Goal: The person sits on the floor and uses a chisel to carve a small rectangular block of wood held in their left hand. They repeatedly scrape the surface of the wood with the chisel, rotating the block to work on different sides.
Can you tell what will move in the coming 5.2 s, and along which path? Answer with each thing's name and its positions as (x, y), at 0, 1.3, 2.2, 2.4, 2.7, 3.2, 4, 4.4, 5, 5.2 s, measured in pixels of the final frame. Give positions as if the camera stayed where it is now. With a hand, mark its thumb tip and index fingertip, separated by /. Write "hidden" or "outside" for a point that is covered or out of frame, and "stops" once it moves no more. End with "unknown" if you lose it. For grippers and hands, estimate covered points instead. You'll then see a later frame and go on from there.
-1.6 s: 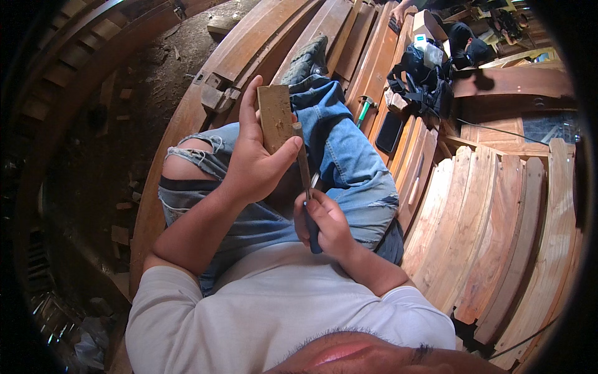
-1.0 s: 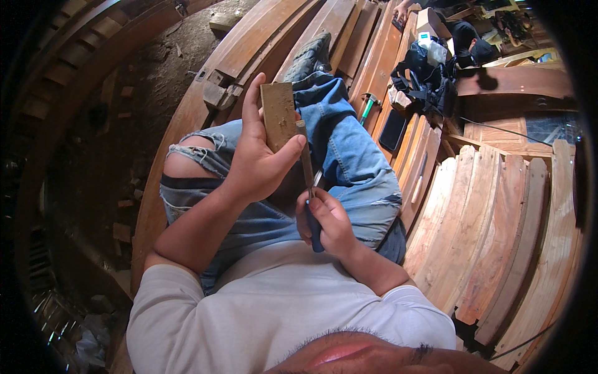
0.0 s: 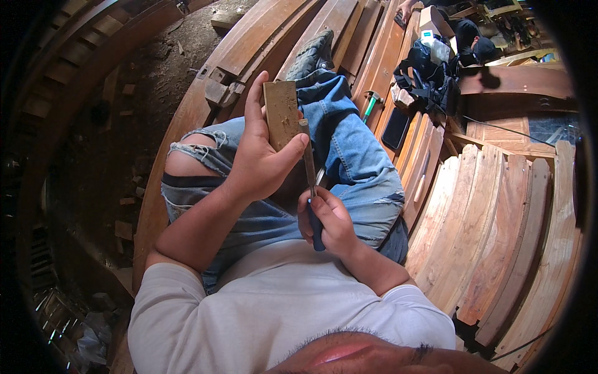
small rectangular wood block: (282, 114) (282, 113) (281, 112) (281, 111) (280, 111) (289, 119) (288, 118) (298, 128) (287, 119) (288, 120)
left hand: (304, 135)/(265, 75) (304, 135)/(264, 75) (306, 136)/(264, 74) (305, 134)/(263, 73) (305, 135)/(264, 77) (311, 136)/(278, 82) (310, 135)/(272, 80) (319, 142)/(287, 91) (313, 135)/(273, 80) (315, 137)/(278, 83)

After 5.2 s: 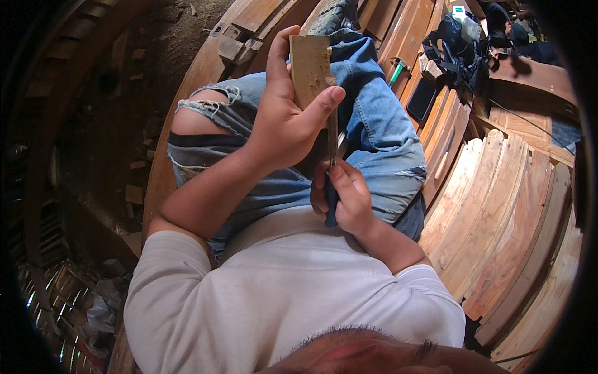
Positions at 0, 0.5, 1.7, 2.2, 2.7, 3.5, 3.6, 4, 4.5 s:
small rectangular wood block: (311, 74) (319, 83) (331, 92) (320, 85) (301, 67) (330, 87) (320, 79) (304, 68) (330, 88)
blue-handled chisel: (333, 155) (336, 158) (340, 159) (336, 147) (328, 152) (340, 140) (340, 141) (326, 150) (336, 143)
left hand: (342, 95)/(300, 33) (345, 97)/(311, 41) (348, 111)/(311, 48) (344, 104)/(304, 41) (329, 88)/(279, 25) (349, 105)/(314, 47) (343, 99)/(304, 42) (329, 86)/(285, 30) (347, 109)/(314, 47)
right hand: (338, 165)/(320, 183) (341, 166)/(320, 186) (342, 160)/(320, 143) (343, 147)/(315, 140) (337, 155)/(308, 162) (346, 144)/(322, 155) (345, 146)/(324, 160) (335, 153)/(318, 174) (343, 144)/(324, 164)

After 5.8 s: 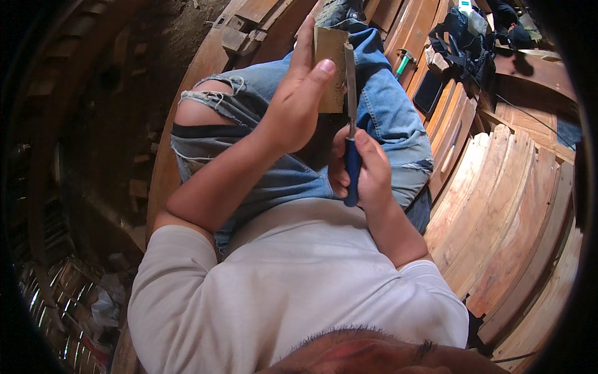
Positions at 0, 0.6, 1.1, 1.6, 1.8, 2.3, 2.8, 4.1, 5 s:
small rectangular wood block: (332, 69) (308, 54) (321, 72) (317, 71) (324, 72) (306, 62) (302, 60) (305, 63) (306, 66)
blue-handled chisel: (352, 126) (353, 126) (343, 115) (343, 108) (359, 100) (337, 118) (332, 108) (337, 109) (338, 117)
left hand: (327, 66)/(308, 17) (307, 39)/(315, 32) (287, 47)/(321, 47) (296, 49)/(323, 43) (296, 46)/(328, 42) (275, 40)/(312, 45) (265, 40)/(310, 44) (268, 46)/(310, 42) (267, 49)/(312, 48)
right hand: (364, 132)/(344, 149) (354, 140)/(356, 103) (343, 133)/(343, 93) (345, 125)/(347, 86) (357, 116)/(359, 78) (337, 138)/(339, 99) (333, 128)/(334, 87) (336, 130)/(336, 87) (337, 138)/(336, 92)

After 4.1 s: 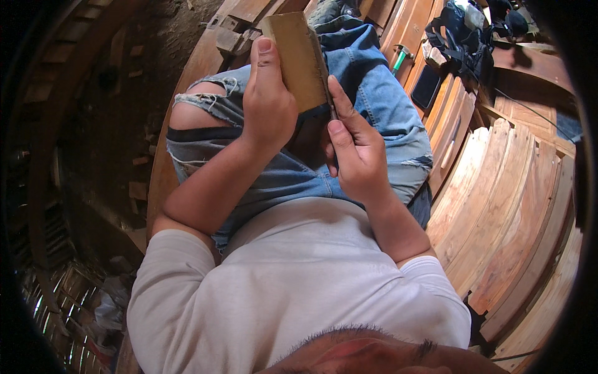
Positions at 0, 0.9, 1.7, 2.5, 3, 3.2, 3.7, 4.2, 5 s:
small rectangular wood block: (298, 62) (298, 64) (275, 46) (271, 43) (271, 49) (266, 48) (275, 50) (290, 56) (287, 54)
blue-handled chisel: (332, 108) (333, 116) (338, 105) (326, 113) (323, 114) (320, 113) (321, 114) (325, 106) (319, 121)
left hand: (259, 45)/(302, 39) (258, 48)/(305, 46) (239, 36)/(282, 28) (230, 36)/(272, 21) (234, 41)/(275, 30) (235, 39)/(271, 29) (245, 43)/(286, 35) (255, 43)/(297, 43) (254, 39)/(296, 39)
right hand: (332, 129)/(330, 85) (333, 138)/(330, 90) (345, 131)/(343, 93) (336, 156)/(329, 105) (333, 153)/(329, 96) (332, 155)/(327, 98) (330, 154)/(328, 95) (329, 142)/(332, 85) (326, 160)/(330, 104)

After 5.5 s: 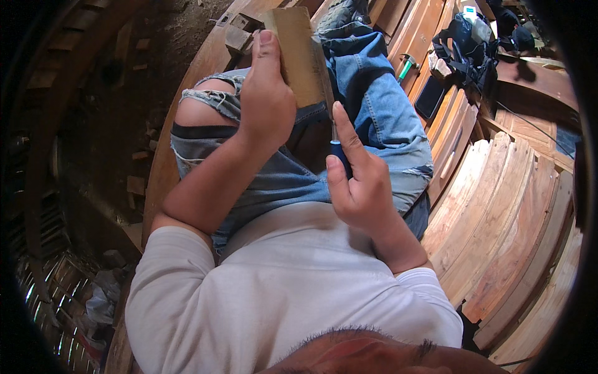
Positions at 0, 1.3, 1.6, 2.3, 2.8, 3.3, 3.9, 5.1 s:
small rectangular wood block: (298, 57) (298, 50) (294, 50) (286, 42) (287, 45) (290, 46) (290, 47) (284, 39)
blue-handled chisel: (333, 120) (341, 134) (336, 123) (332, 118) (333, 116) (333, 121) (327, 102) (382, 82)
left hand: (265, 40)/(303, 38) (261, 31)/(304, 23) (258, 34)/(301, 25) (250, 30)/(291, 20) (253, 32)/(296, 22) (247, 32)/(293, 23) (251, 31)/(297, 25) (256, 20)/(288, 18)
right hand: (334, 161)/(342, 104) (344, 175)/(349, 119) (340, 168)/(344, 111) (340, 160)/(339, 103) (340, 160)/(342, 103) (340, 168)/(339, 107) (334, 144)/(334, 85) (388, 88)/(382, 59)

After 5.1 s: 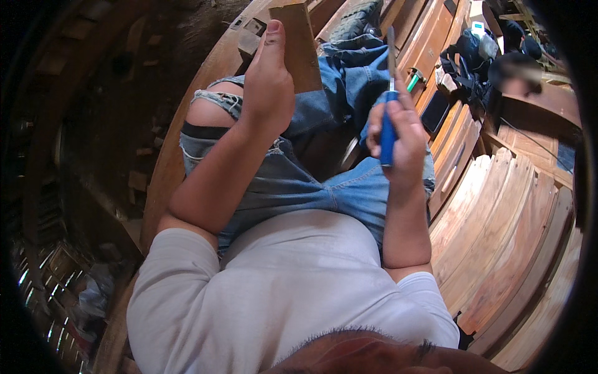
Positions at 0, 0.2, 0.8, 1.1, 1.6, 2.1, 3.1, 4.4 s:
small rectangular wood block: (299, 48) (339, 60) (348, 102) (310, 59) (296, 52) (296, 53) (328, 78) (287, 49)
blue-handled chisel: (391, 95) (382, 81) (388, 59) (374, 110) (336, 128) (330, 123) (354, 74) (331, 123)
left hand: (274, 28)/(304, 27) (321, 45)/(329, 35) (344, 66)/(370, 87) (290, 36)/(324, 44) (265, 33)/(306, 36) (262, 36)/(303, 39) (299, 48)/(332, 55) (258, 35)/(293, 33)
right hand: (396, 102)/(392, 73) (361, 104)/(388, 68) (391, 90)/(392, 45) (376, 139)/(376, 88) (341, 170)/(342, 111) (332, 163)/(337, 107) (370, 102)/(363, 57) (340, 162)/(336, 106)

